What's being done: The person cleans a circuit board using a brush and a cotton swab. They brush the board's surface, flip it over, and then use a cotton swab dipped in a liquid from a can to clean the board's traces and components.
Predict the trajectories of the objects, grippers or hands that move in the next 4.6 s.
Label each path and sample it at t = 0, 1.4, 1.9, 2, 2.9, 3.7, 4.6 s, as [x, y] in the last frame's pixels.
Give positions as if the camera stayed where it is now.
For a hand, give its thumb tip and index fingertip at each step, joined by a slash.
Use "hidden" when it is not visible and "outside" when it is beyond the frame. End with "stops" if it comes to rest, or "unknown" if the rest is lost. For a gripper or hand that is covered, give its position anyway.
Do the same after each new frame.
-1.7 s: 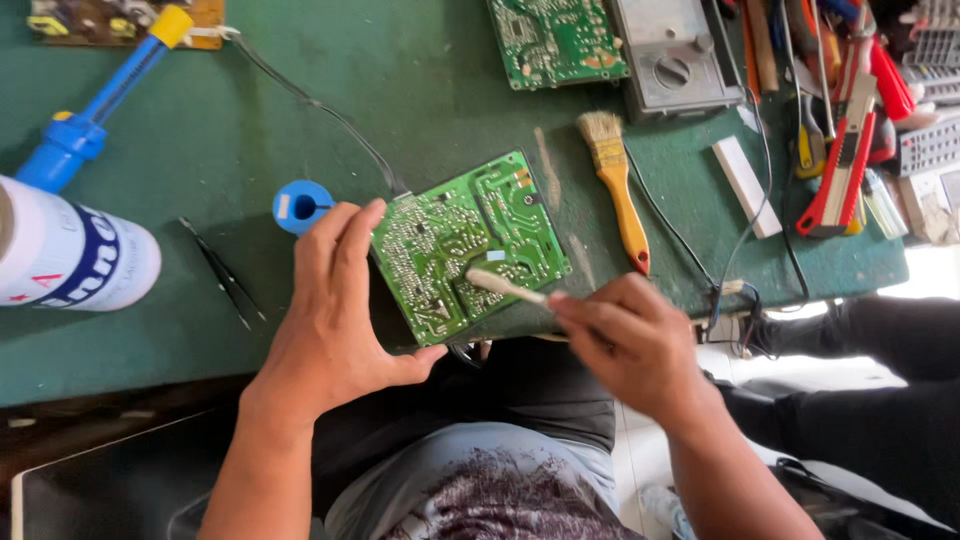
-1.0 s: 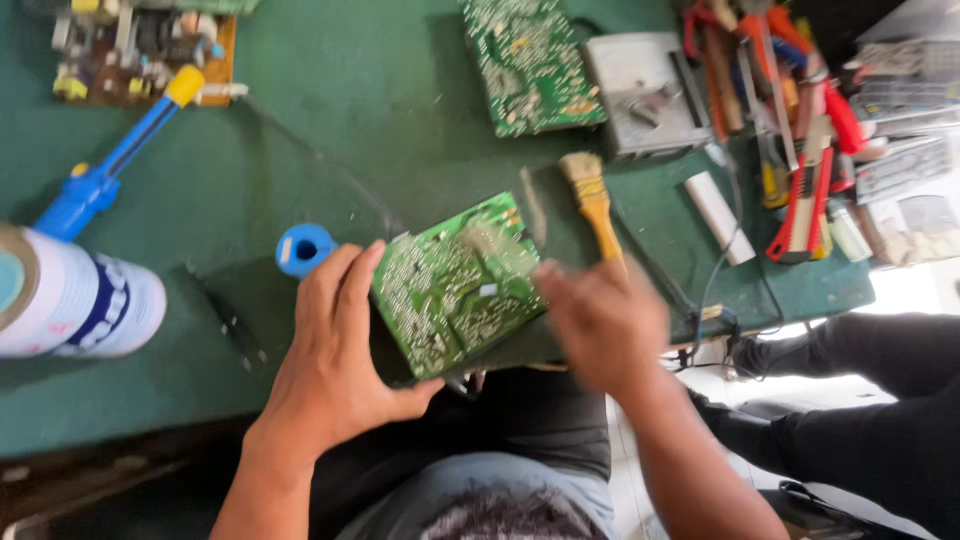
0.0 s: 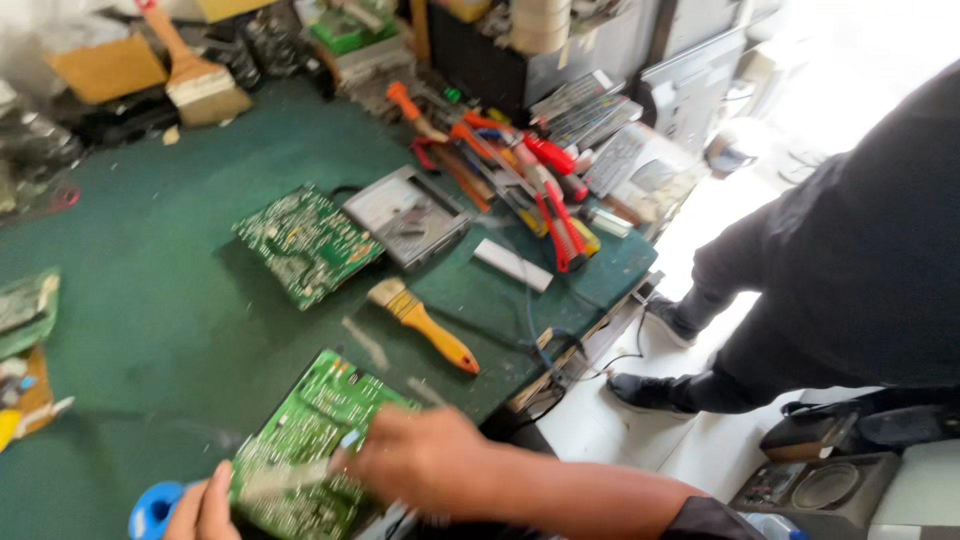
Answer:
green and orange circuit board with cable: hidden [324, 448] [314, 452] [320, 449] [312, 448] [314, 450] [307, 467]
white and pink toothbrush: [318, 472] [344, 469] [327, 438] [327, 475] [434, 431] [424, 492] [375, 441]
right hand: [376, 469]/[354, 462] [385, 459]/[376, 451] [368, 446]/[349, 440] [378, 460]/[356, 458] [460, 461]/[457, 468] [461, 505]/[443, 492] [414, 446]/[402, 453]

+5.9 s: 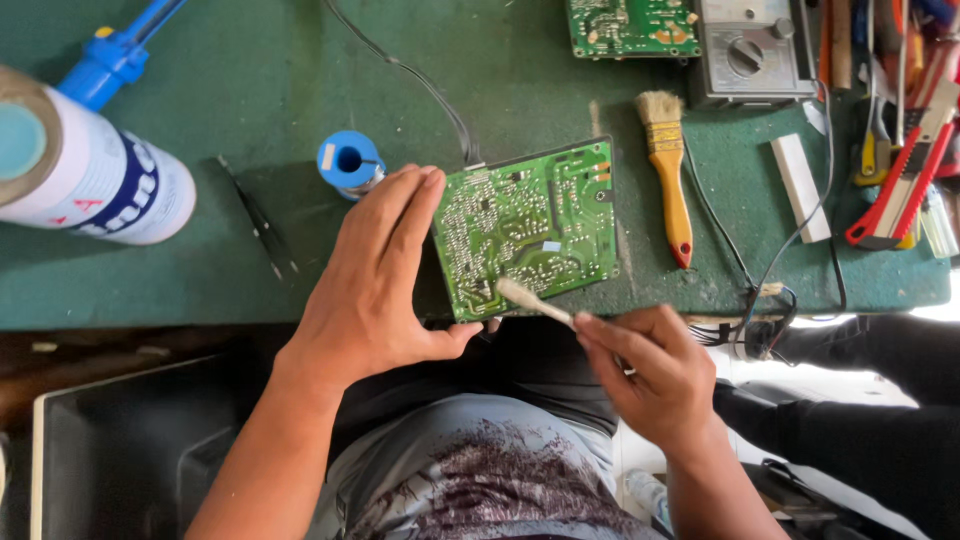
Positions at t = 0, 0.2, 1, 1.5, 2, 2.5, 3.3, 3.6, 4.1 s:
green and orange circuit board with cable: [525, 228] [523, 229] [526, 227] [527, 229] [527, 230] [542, 240] outside [333, 21] [368, 161]
white and pink toothbrush: [558, 315] [614, 304] [573, 273] [528, 233] [643, 249] [749, 305] [775, 293] [759, 299] [634, 324]
left hand: [478, 332]/[439, 193] [476, 329]/[438, 192] [483, 331]/[437, 191] [483, 328]/[433, 193] [481, 329]/[434, 194] [516, 368]/[438, 181] [218, 235]/[526, 60] [252, 241]/[491, 106] [267, 333]/[496, 227]
right hand: [587, 341]/[584, 326] [633, 326]/[642, 343] [592, 299]/[602, 293] [552, 259]/[574, 277] [657, 277]/[665, 265] [755, 339]/[773, 333] [776, 330]/[775, 313] [753, 339]/[747, 315] [639, 347]/[649, 323]

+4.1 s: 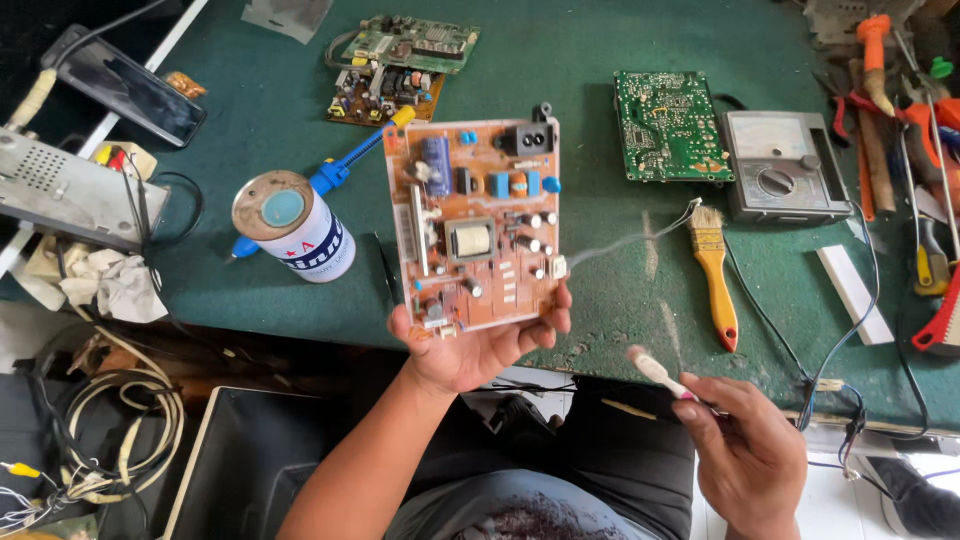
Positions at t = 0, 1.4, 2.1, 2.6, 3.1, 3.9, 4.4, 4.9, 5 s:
green and orange circuit board with cable: [477, 225] [540, 352] [565, 298] [509, 321] [528, 302] [515, 314] [507, 315] [521, 318] [526, 324]
white and pink toothbrush: [678, 390] [706, 305] [749, 310] [661, 334] [667, 385] [614, 387] [610, 396] [614, 390] [620, 395]
left hand: [399, 322]/[556, 283] [439, 358]/[567, 428] [502, 441]/[479, 308] [492, 422]/[456, 235] [508, 396]/[466, 248] [505, 395]/[438, 244] [500, 399]/[421, 244] [512, 398]/[437, 242] [518, 402]/[443, 246]
right hand: [682, 412]/[692, 391] [648, 362]/[652, 353] [668, 356]/[680, 354] [606, 383]/[618, 388] [670, 431]/[659, 401] [634, 446]/[625, 409] [633, 456]/[621, 417] [635, 452]/[622, 412] [640, 449]/[628, 422]

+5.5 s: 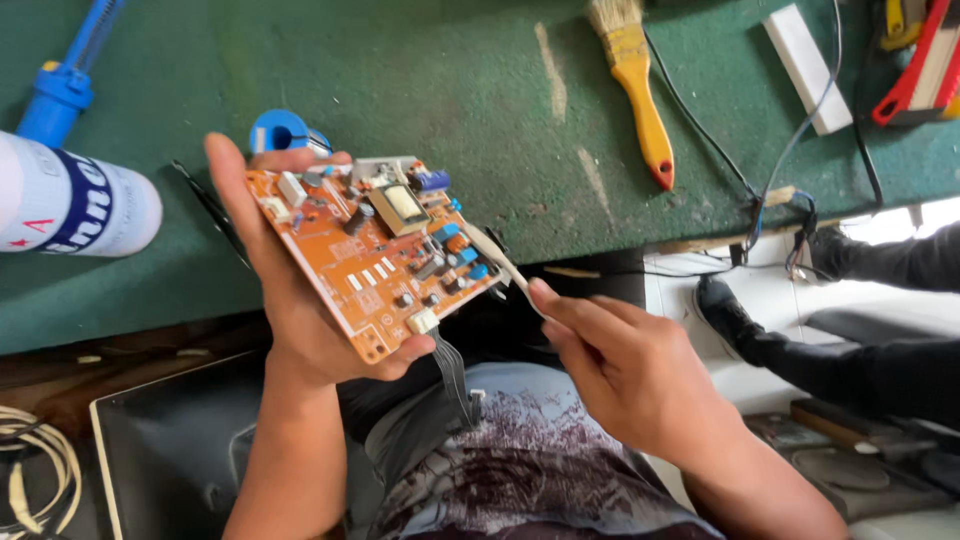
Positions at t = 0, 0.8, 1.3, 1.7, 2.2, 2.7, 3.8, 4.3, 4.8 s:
green and orange circuit board with cable: [375, 255] [362, 254] [366, 245] [374, 244] [370, 241] [372, 246] [367, 250] [355, 267] [348, 273]
white and pink toothbrush: [518, 278] [523, 270] [524, 272] [560, 243] [552, 249] [552, 296] [604, 293] [603, 276] [537, 235]
left hand: [410, 357]/[217, 154] [377, 360]/[203, 172] [363, 354]/[225, 166] [362, 357]/[234, 161] [364, 365]/[229, 171] [365, 369]/[231, 176] [357, 370]/[234, 173] [285, 189]/[296, 101] [234, 407]/[258, 107]
right hand: [556, 340]/[536, 300] [559, 324]/[541, 286] [559, 330]/[548, 300] [589, 297]/[582, 264] [583, 301]/[576, 267] [575, 340]/[571, 314] [627, 324]/[625, 307] [624, 316]/[624, 280] [571, 281]/[562, 264]

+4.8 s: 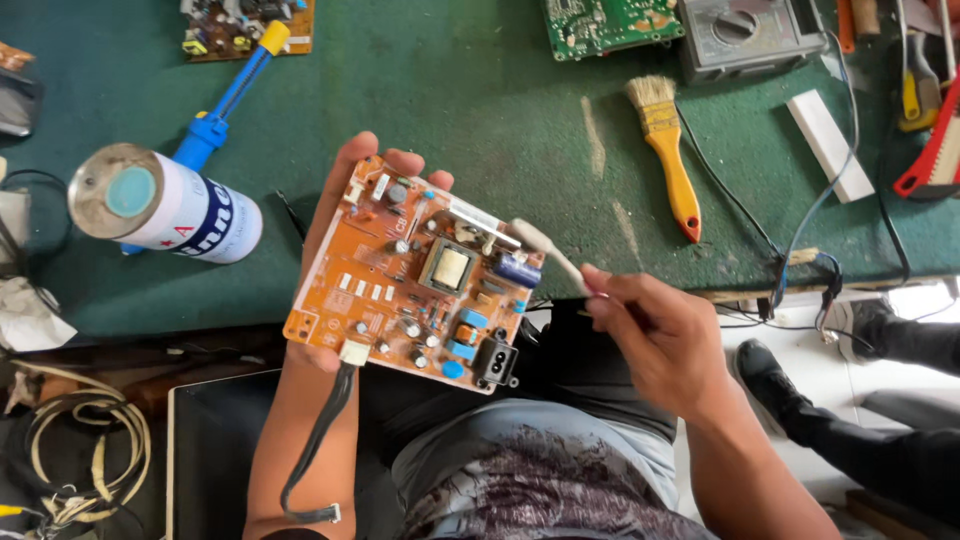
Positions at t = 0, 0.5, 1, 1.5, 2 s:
green and orange circuit board with cable: [417, 276] [413, 307] [392, 265] [442, 239] [428, 236]
white and pink toothbrush: [570, 270] [580, 292] [672, 244] [522, 243] [509, 244]
left hand: [327, 364]/[367, 150] [317, 384]/[405, 177] [324, 373]/[353, 152] [466, 350]/[364, 175] [443, 344]/[342, 179]
right hand: [599, 313]/[591, 297] [615, 336]/[606, 310] [696, 291]/[695, 276] [559, 297]/[542, 264] [557, 297]/[550, 291]

